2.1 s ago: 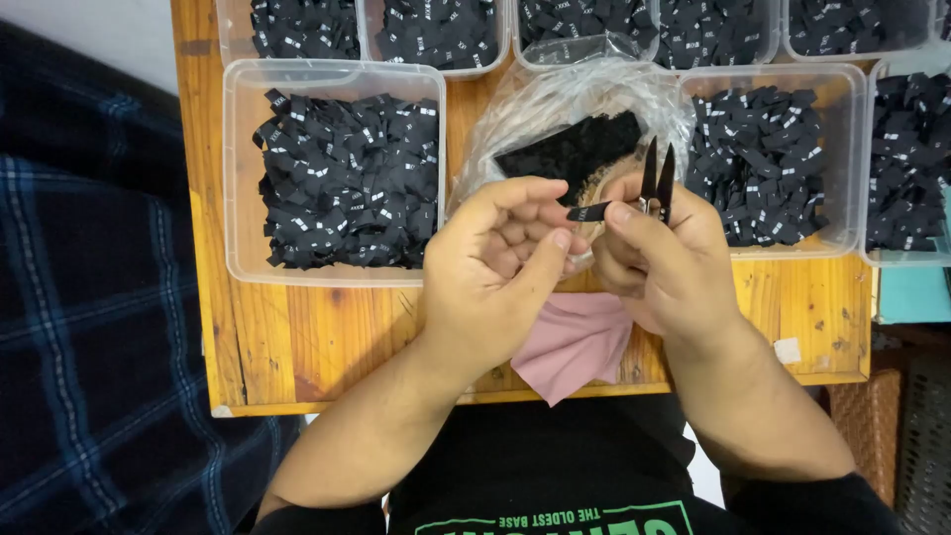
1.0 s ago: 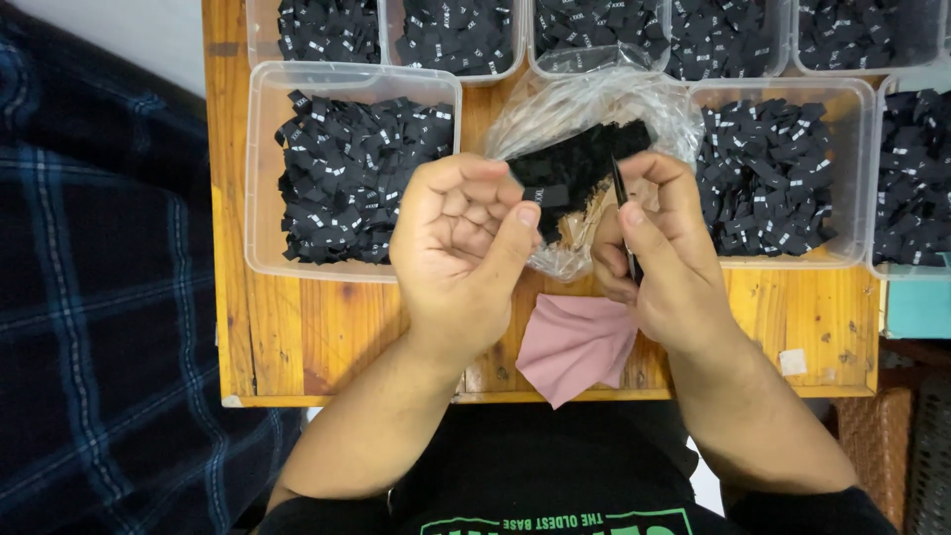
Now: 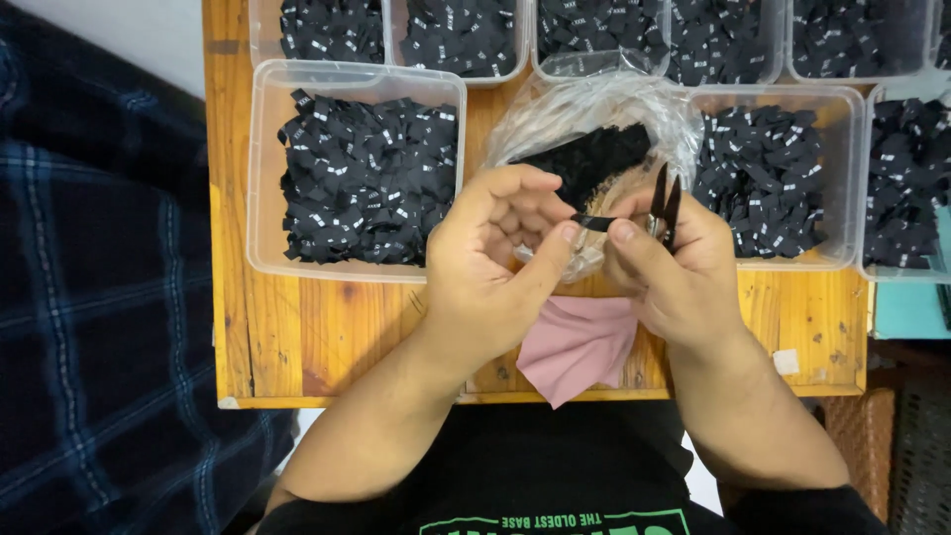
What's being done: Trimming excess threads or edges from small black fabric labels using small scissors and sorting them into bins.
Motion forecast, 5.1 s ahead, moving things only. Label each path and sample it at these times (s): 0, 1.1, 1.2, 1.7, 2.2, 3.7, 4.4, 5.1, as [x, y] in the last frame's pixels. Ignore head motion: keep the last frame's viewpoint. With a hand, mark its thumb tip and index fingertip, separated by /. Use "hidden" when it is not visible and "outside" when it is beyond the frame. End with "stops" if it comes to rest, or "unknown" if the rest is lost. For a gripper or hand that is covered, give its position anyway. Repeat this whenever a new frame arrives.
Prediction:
small black thread snips: [663, 211] [782, 24] [796, 2] [662, 191] [645, 224] [649, 182] [637, 199] [649, 195]
left hand: [571, 226]/[557, 186] [205, 145]/[180, 150] [212, 140]/[195, 141] [323, 176]/[357, 180] [324, 199]/[377, 161] [556, 188]/[580, 184] [558, 201]/[548, 159] [562, 210]/[555, 151]
right hand: [619, 227]/[613, 225] outside [733, 3]/outside [619, 172]/[614, 141] [601, 194]/[595, 172] [592, 198]/[594, 192] [580, 208]/[585, 205] [589, 206]/[592, 200]

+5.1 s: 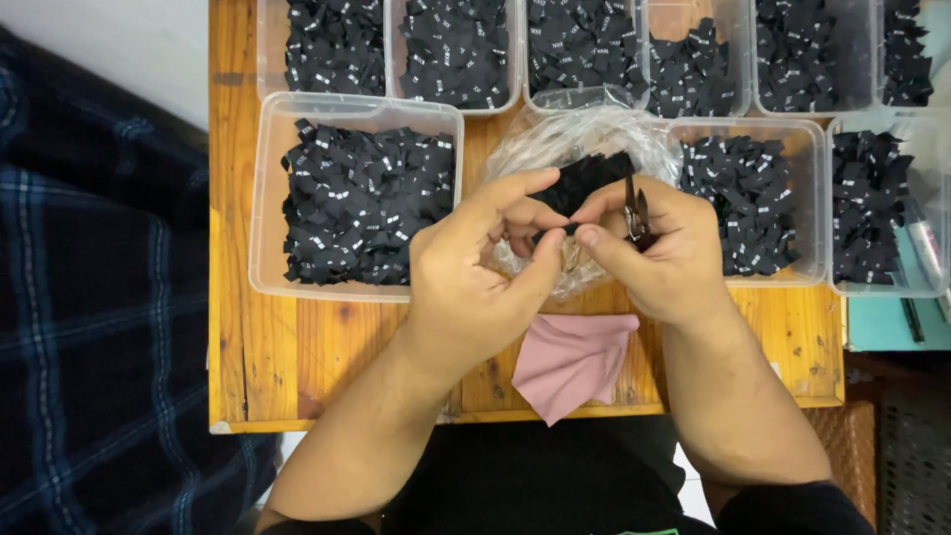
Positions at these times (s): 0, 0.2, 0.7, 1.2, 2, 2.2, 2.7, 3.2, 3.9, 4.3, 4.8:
small black thread snips: [636, 215] [634, 216] [637, 212] [633, 214] [597, 229] [598, 234] [597, 237] [592, 242] [588, 234] [579, 226] [579, 235]
small black fabric label: [562, 230] [566, 228] [562, 226] [562, 230] [554, 229] [554, 233] [564, 239] [562, 242] [559, 235] [535, 210] [530, 219]
left hand: [557, 229]/[551, 175] [567, 237]/[566, 192] [566, 231]/[575, 212] [567, 232]/[572, 214] [543, 229]/[548, 219] [547, 234]/[551, 222] [552, 242]/[558, 232] [554, 241]/[557, 235] [550, 235]/[554, 225] [526, 214]/[519, 204] [538, 225]/[522, 214]
right hand: [580, 226]/[583, 221] [580, 223]/[584, 222] [584, 220]/[587, 221] [586, 227]/[587, 228] [580, 236]/[571, 218] [580, 243]/[571, 221] [577, 250]/[575, 226] [571, 259]/[567, 235] [580, 247]/[571, 238] [576, 237]/[571, 229] [567, 249]/[559, 234]

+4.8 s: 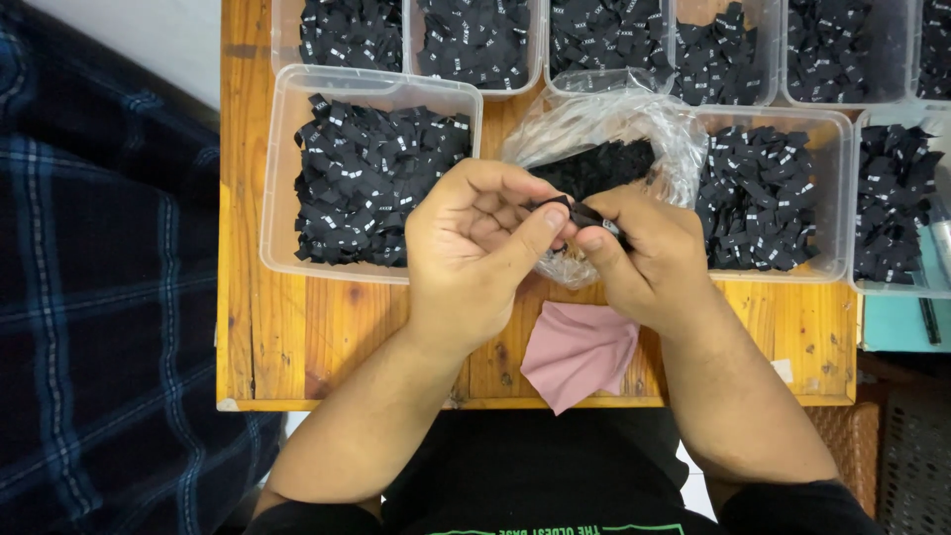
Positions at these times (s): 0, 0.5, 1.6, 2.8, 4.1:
small black thread snips: [599, 221] [596, 224] [631, 235] [670, 194] [656, 216]
small black fabric label: [553, 202] [554, 205] [561, 209] [603, 217] [586, 227]
left hand: [561, 209]/[546, 197] [562, 213]/[543, 194] [575, 223]/[561, 183] [573, 237]/[585, 195] [579, 231]/[587, 230]
right hand: [587, 235]/[578, 221] [587, 237]/[575, 228] [588, 229]/[586, 228] [620, 196]/[626, 206] [598, 225]/[600, 219]

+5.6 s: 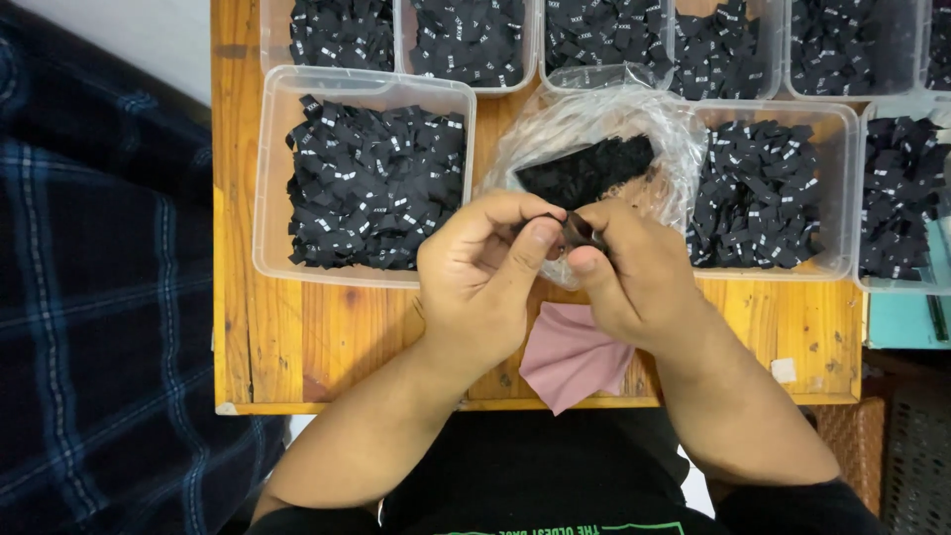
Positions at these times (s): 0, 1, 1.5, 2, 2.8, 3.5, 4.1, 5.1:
small black thread snips: [584, 233] [580, 236] [577, 235] [574, 234] [646, 210] [711, 194] outside [646, 188]
small black fabric label: [547, 218] [554, 227] [554, 228] [560, 227] [576, 215] [631, 193] hidden hidden
left hand: [548, 222]/[558, 217] [561, 233]/[562, 227] [560, 234]/[562, 229] [558, 234]/[561, 228] [566, 234]/[581, 200] [505, 196]/[514, 171] [375, 141]/[388, 111] [328, 154]/[357, 142]
right hand: [582, 256]/[578, 236] [581, 256]/[574, 244] [579, 255]/[574, 245] [576, 248]/[571, 250] [600, 209]/[599, 204] [655, 183]/[653, 189] [693, 11]/[696, 26] [606, 181]/[595, 163]

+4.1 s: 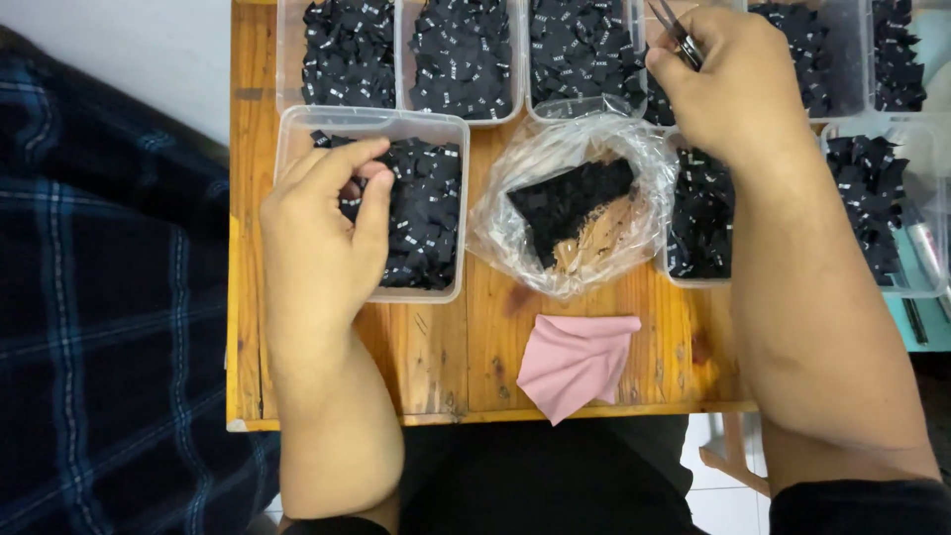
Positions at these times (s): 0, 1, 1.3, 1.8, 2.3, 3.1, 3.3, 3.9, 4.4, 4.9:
small black thread snips: [679, 36] [625, 206] [626, 218] [601, 240] [598, 252] [593, 248] [615, 240] [625, 229] stops
small black fabric label: hidden hidden hidden hidden hidden hidden [514, 207] [564, 233] [556, 237] [562, 243]
left hand: [380, 171]/[390, 145] [336, 183]/[363, 172] [332, 157]/[349, 145] [379, 151]/[402, 134] [379, 143]/[405, 135] [410, 127]/[415, 127] [505, 212]/[514, 209] [564, 244]/[563, 211] [553, 244]/[556, 218] [558, 247]/[561, 238]
right hand: [661, 51]/[665, 63] [589, 201]/[579, 185] [588, 207]/[579, 191] [569, 227]/[558, 212] [563, 235]/[554, 221] [561, 233]/[553, 219] [571, 234]/[565, 214] [576, 236]/[576, 227] [579, 235]/[577, 237] [584, 242]/[576, 244]

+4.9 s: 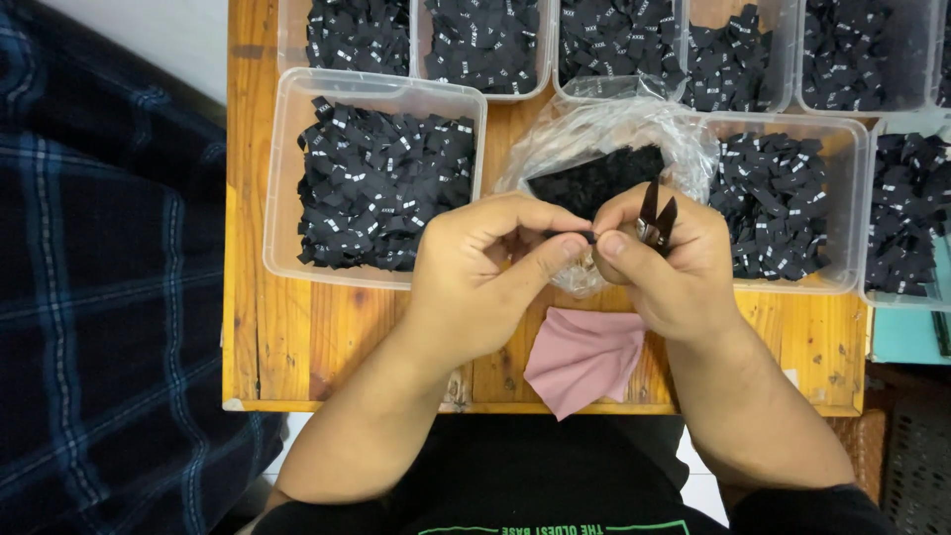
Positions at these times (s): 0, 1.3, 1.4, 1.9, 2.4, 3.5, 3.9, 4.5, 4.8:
small black thread snips: [655, 223] [601, 252] [601, 252] [594, 256] [588, 257] [642, 234] [646, 235] [647, 233] [640, 237]
small black fabric label: [584, 236] [553, 250] [553, 250] [542, 253] [537, 252] [576, 229] [572, 231] [573, 230] [561, 226]
left hand: [581, 242]/[585, 232] [554, 248]/[552, 258] [555, 248]/[553, 258] [558, 253]/[559, 263] [555, 253]/[555, 263] [568, 239]/[568, 228] [571, 240]/[575, 211] [575, 240]/[573, 223] [558, 234]/[563, 241]
right hand: [607, 236]/[598, 238] [580, 268]/[574, 243] [581, 268]/[575, 246] [579, 273]/[577, 253] [577, 273]/[574, 258] [591, 239]/[596, 223] [596, 228]/[595, 225] [599, 224]/[599, 224] [601, 238]/[592, 217]

